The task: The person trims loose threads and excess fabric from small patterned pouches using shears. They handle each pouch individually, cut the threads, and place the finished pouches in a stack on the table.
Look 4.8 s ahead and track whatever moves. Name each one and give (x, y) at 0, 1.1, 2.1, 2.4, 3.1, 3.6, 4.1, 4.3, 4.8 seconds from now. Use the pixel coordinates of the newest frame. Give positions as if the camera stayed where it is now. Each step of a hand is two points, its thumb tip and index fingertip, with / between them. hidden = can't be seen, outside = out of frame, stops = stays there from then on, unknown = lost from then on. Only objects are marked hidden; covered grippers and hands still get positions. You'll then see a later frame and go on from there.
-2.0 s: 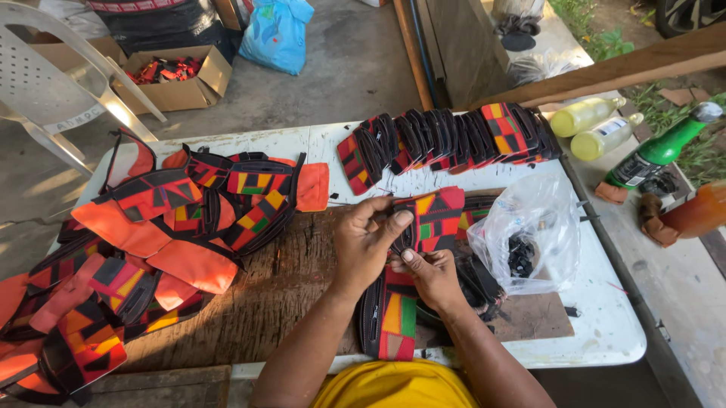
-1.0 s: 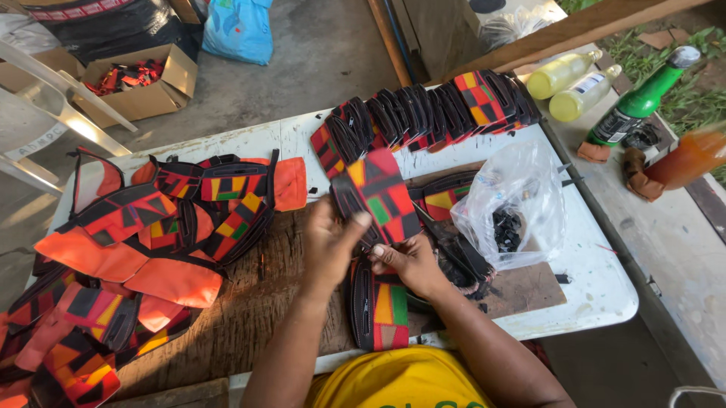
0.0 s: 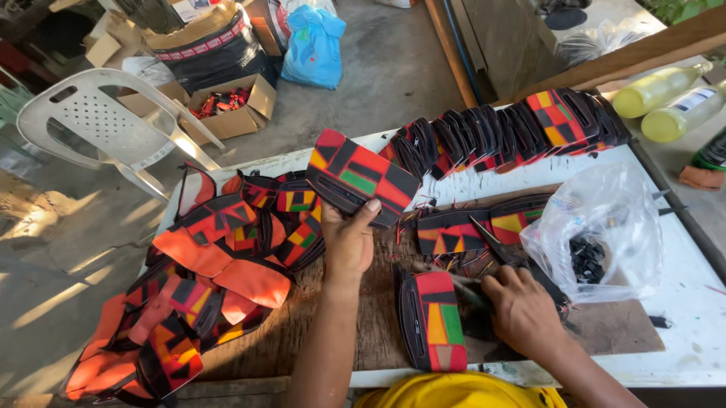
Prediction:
patchwork zipper pouch: (363, 178) (404, 185) (412, 264) (407, 272) (401, 281) (402, 284) (399, 304) (406, 317) (359, 193)
green-handled pliers: (467, 290) (449, 272) (472, 271) (468, 275) (467, 283) (467, 286) (474, 302) (482, 317) (488, 320)
left hand: (376, 206)/(351, 177) (415, 213)/(393, 191) (406, 261)/(409, 245) (409, 268)/(414, 248) (405, 279)/(415, 263) (407, 282)/(416, 268) (411, 298)/(421, 284) (407, 313)/(415, 294) (360, 213)/(349, 184)
right hand: (497, 305)/(489, 288) (472, 313)/(460, 298) (509, 307)/(489, 271) (500, 310)/(484, 278) (501, 317)/(482, 286) (505, 315)/(484, 282) (517, 335)/(495, 309) (517, 343)/(508, 328) (524, 304)/(521, 283)

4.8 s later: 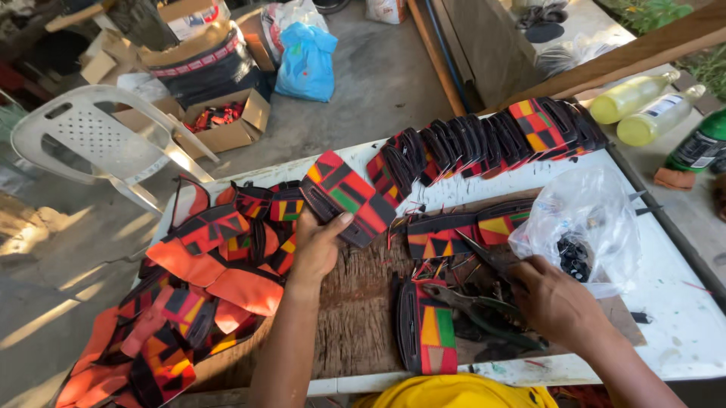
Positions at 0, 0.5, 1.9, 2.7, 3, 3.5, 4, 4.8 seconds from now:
patchwork zipper pouch: (347, 198) (365, 210) (432, 261) (429, 276) (431, 277) (426, 275) (427, 253) (419, 245)
large shears with wrapped handles: (503, 270) (500, 277) (483, 227) (467, 263) (465, 266) (473, 263) (494, 224) (490, 241)
left hand: (349, 218)/(337, 190) (359, 213)/(358, 197) (429, 251)/(430, 245) (422, 263)/(426, 252) (427, 267)/(429, 256) (428, 267)/(427, 253) (431, 240)/(418, 222) (423, 254)/(422, 239)
right hand: (513, 301)/(510, 280) (513, 302)/(525, 284) (460, 259)/(468, 240) (477, 283)/(490, 256) (472, 285)/(489, 257) (497, 285)/(498, 258) (448, 256)/(470, 250) (446, 269)/(467, 260)

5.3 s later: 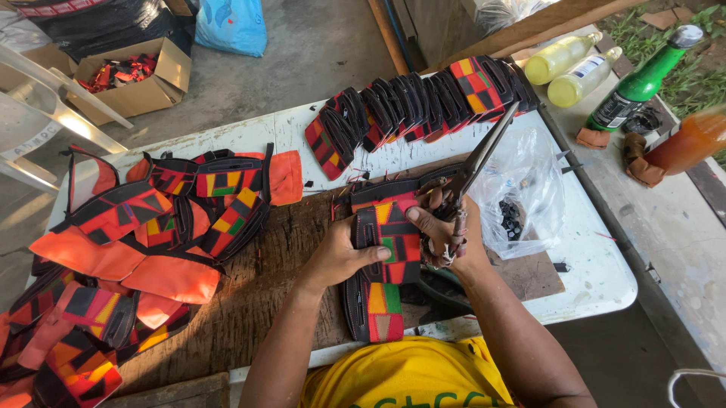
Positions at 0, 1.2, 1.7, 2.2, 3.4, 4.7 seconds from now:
patchwork zipper pouch: (387, 241) (400, 236) (379, 241) (376, 244) (387, 257) (359, 182)
large shears with wrapped handles: (462, 187) (480, 196) (462, 232) (442, 252) (427, 248) (457, 199)
left hand: (377, 246)/(382, 222) (393, 222)/(394, 219) (373, 228)/(377, 218) (375, 234)/(378, 225) (390, 251)/(391, 241) (372, 200)/(358, 175)
right hand: (411, 211)/(434, 204) (436, 227)/(454, 216) (440, 244)/(468, 234) (443, 269)/(462, 254) (434, 267)/(444, 236) (406, 210)/(424, 206)

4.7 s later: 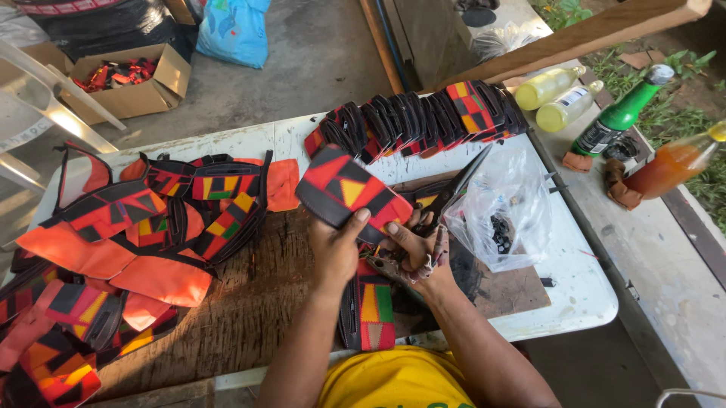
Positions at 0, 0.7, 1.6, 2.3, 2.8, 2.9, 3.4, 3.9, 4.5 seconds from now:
patchwork zipper pouch: (352, 195) (281, 187) (251, 197) (248, 195) (262, 192) (266, 197) (368, 241) (367, 259) (366, 251)
large shears with wrapped handles: (445, 215) (400, 244) (391, 246) (394, 249) (395, 249) (407, 237) (448, 211) (455, 192) (475, 202)
left hand: (364, 213)/(351, 188) (340, 205)/(327, 183) (342, 202)/(331, 186) (343, 203)/(332, 177) (339, 205)/(328, 174) (340, 210)/(330, 177) (374, 261)/(372, 235) (374, 277)/(374, 248) (397, 278)/(382, 239)
right hand: (396, 223)/(413, 221) (382, 260)/(389, 254) (377, 263)/(375, 245) (382, 267)/(393, 269) (379, 263)/(387, 272) (380, 259)/(394, 266) (394, 244)/(418, 235) (401, 226)/(422, 218) (420, 221)/(440, 215)

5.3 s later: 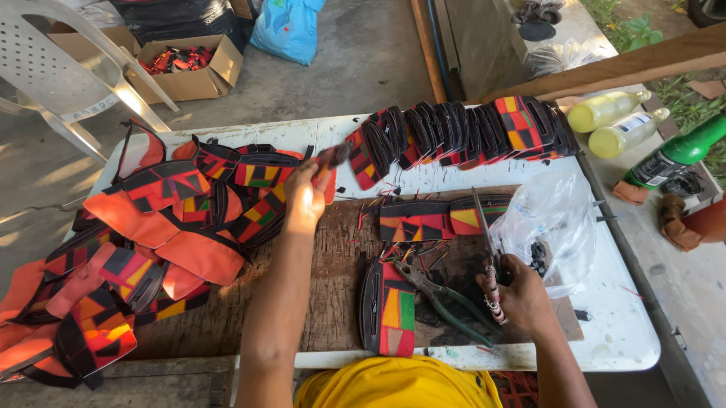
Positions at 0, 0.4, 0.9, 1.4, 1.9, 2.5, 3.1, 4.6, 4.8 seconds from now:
patchwork zipper pouch: (332, 158) (350, 125) (346, 158) (360, 145) (356, 154) stops
patchwork zipper pouch: (446, 218) (446, 218) (446, 218) (446, 218) (454, 207) (486, 252) (420, 177) (407, 196) (408, 198)
large shears with wrapped handles: (490, 258) (478, 258) (485, 277) (501, 284) (547, 266) (498, 213) (468, 196) (452, 215) (453, 216)
left hand: (315, 163)/(314, 157) (338, 120)/(337, 120) (359, 191)/(348, 160) (375, 181)/(366, 151) (486, 209)/(472, 187) (456, 250)/(449, 236) (406, 200)/(404, 178) (399, 228)/(391, 198) (398, 228)/(390, 197)
right hand: (479, 278)/(491, 271) (472, 279)/(478, 274) (489, 301)/(499, 282) (504, 308)/(514, 288) (519, 277)/(521, 300) (484, 228)/(477, 226) (453, 212)/(450, 209) (433, 236)/(434, 227) (432, 237)/(433, 228)

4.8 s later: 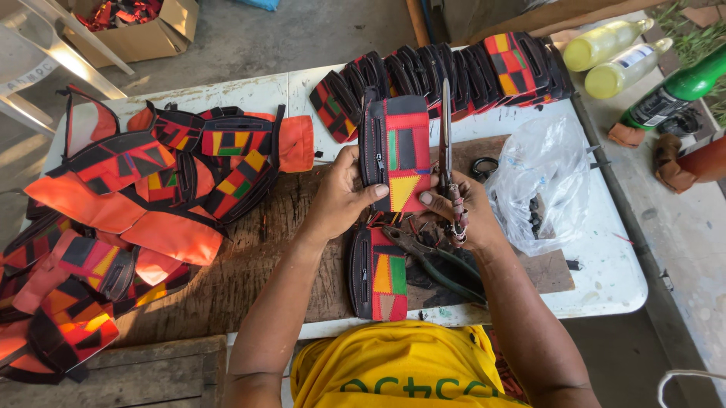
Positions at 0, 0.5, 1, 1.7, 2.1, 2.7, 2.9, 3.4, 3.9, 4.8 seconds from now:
patchwork zipper pouch: (396, 154) (393, 154) (390, 157) (391, 159) (398, 178) (411, 186) (385, 221) (382, 232) (390, 239) (403, 246)
large shears with wrapped handles: (447, 170) (437, 167) (433, 168) (435, 169) (449, 190) (460, 189) (467, 200) (459, 213) (489, 195) (493, 194)
left hand: (387, 187)/(377, 153) (386, 186)/(375, 154) (383, 188)/(371, 159) (386, 188)/(369, 157) (383, 176)/(371, 168) (380, 162)/(383, 162) (384, 168)/(388, 158) (417, 188)/(424, 161) (419, 197)/(425, 166) (402, 210)/(418, 187)
right hand: (425, 195)/(426, 184) (406, 195)/(416, 180) (404, 197)/(411, 180) (399, 198)/(412, 176) (412, 220)/(423, 187) (419, 224)/(428, 190) (438, 220)/(447, 214) (444, 234)/(453, 222) (452, 226)/(456, 225) (505, 201)/(524, 188)

